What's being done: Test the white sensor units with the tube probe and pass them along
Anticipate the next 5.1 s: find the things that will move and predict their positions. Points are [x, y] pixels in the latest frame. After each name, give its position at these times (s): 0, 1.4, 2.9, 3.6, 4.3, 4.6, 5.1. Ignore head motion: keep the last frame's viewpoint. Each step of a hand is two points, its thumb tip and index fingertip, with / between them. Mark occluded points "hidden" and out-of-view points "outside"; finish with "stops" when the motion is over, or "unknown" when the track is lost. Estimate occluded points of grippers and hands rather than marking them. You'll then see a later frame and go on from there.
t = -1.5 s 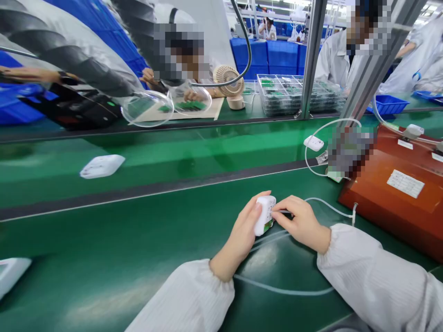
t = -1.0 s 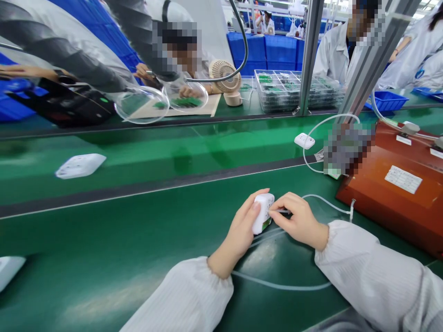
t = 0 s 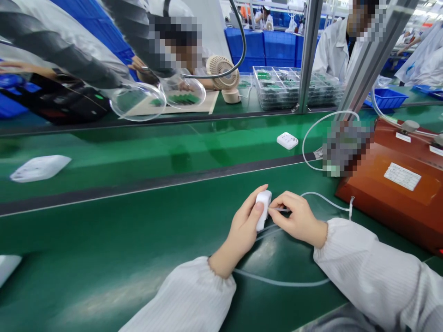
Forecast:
white sensor unit with orange buttons: [263, 209] [264, 209] [263, 198] stops
left hand: [262, 199]/[266, 188] [262, 200]/[266, 188] [268, 209]/[257, 182] stops
right hand: [271, 209]/[271, 215] [273, 206]/[274, 212] [272, 209]/[268, 185] stops

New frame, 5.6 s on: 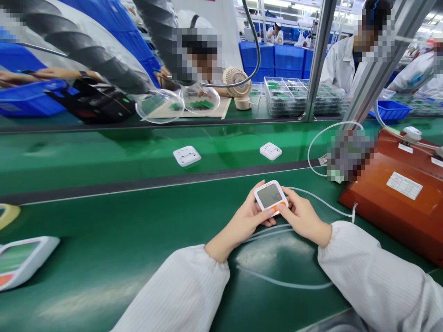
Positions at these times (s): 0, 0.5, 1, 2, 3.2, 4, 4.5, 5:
white sensor unit with orange buttons: [271, 198] [293, 186] stops
white sensor unit with orange buttons: [23, 260] [23, 260] [23, 260] [271, 214] [276, 212] [281, 213] stops
translucent probe tube: [271, 229] [271, 229] [259, 241] [285, 208] [285, 210] [285, 213] stops
left hand: [277, 208]/[265, 183] [264, 198]/[264, 191] [128, 232]/[97, 225] [266, 206]/[270, 195] stops
right hand: [278, 205]/[274, 189] [301, 187]/[299, 177] [267, 234]/[268, 236] [274, 208]/[271, 209] [272, 214]/[273, 218] stops

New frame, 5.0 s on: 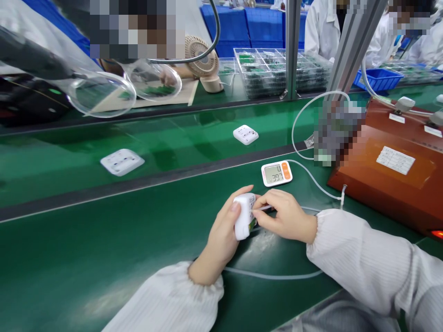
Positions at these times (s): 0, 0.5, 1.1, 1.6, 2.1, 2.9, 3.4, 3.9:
white sensor unit with orange buttons: [244, 216] [246, 216] [236, 204] [252, 197] stops
translucent probe tube: [264, 208] [265, 210] [253, 189] [283, 187] stops
left hand: [241, 200]/[251, 189] [243, 201]/[252, 190] [235, 193]/[230, 181] [258, 206]/[239, 179] [258, 207]/[242, 183] stops
right hand: [255, 212]/[256, 215] [255, 213]/[256, 218] [253, 213]/[250, 193] [260, 198]/[258, 178] [260, 200]/[255, 179] stops

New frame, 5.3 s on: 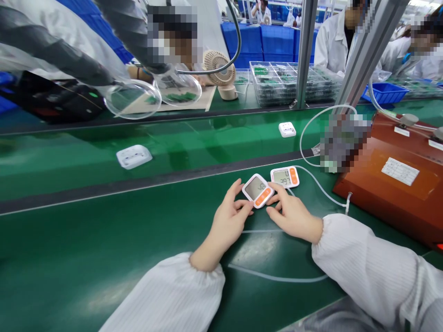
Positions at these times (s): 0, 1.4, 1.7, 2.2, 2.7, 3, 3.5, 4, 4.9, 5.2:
white sensor unit with orange buttons: hidden hidden [216, 210] [236, 214] [238, 222] [248, 224] [248, 225] [249, 226] stops
translucent probe tube: [264, 231] [247, 232] [246, 217] [265, 202] [254, 210] [267, 214] [267, 215] [268, 216] stops
right hand: [269, 210]/[265, 188] [260, 227]/[257, 227] [267, 219]/[251, 213] [265, 208]/[261, 203] [273, 209]/[251, 206] [260, 219]/[257, 218] [261, 219]/[261, 221] [261, 220]/[262, 223] [259, 225]/[261, 229] [259, 226]/[261, 231]

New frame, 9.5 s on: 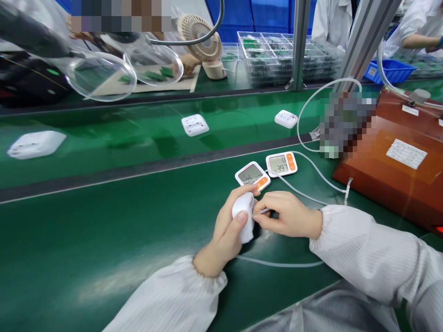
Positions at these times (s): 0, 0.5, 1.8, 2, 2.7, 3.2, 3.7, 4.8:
white sensor unit with orange buttons: [244, 217] [243, 216] [235, 206] [249, 203] [257, 196] stops
translucent probe tube: [262, 211] [263, 210] [258, 184] [276, 179] hidden hidden hidden hidden
left hand: [244, 211]/[255, 189] [241, 211]/[253, 188] [238, 209]/[232, 187] [246, 211]/[243, 182] [262, 209]/[248, 177] stops
right hand: [255, 216]/[258, 222] [255, 214]/[258, 218] [251, 229]/[245, 196] [256, 221]/[251, 183] [265, 196]/[259, 175] stops

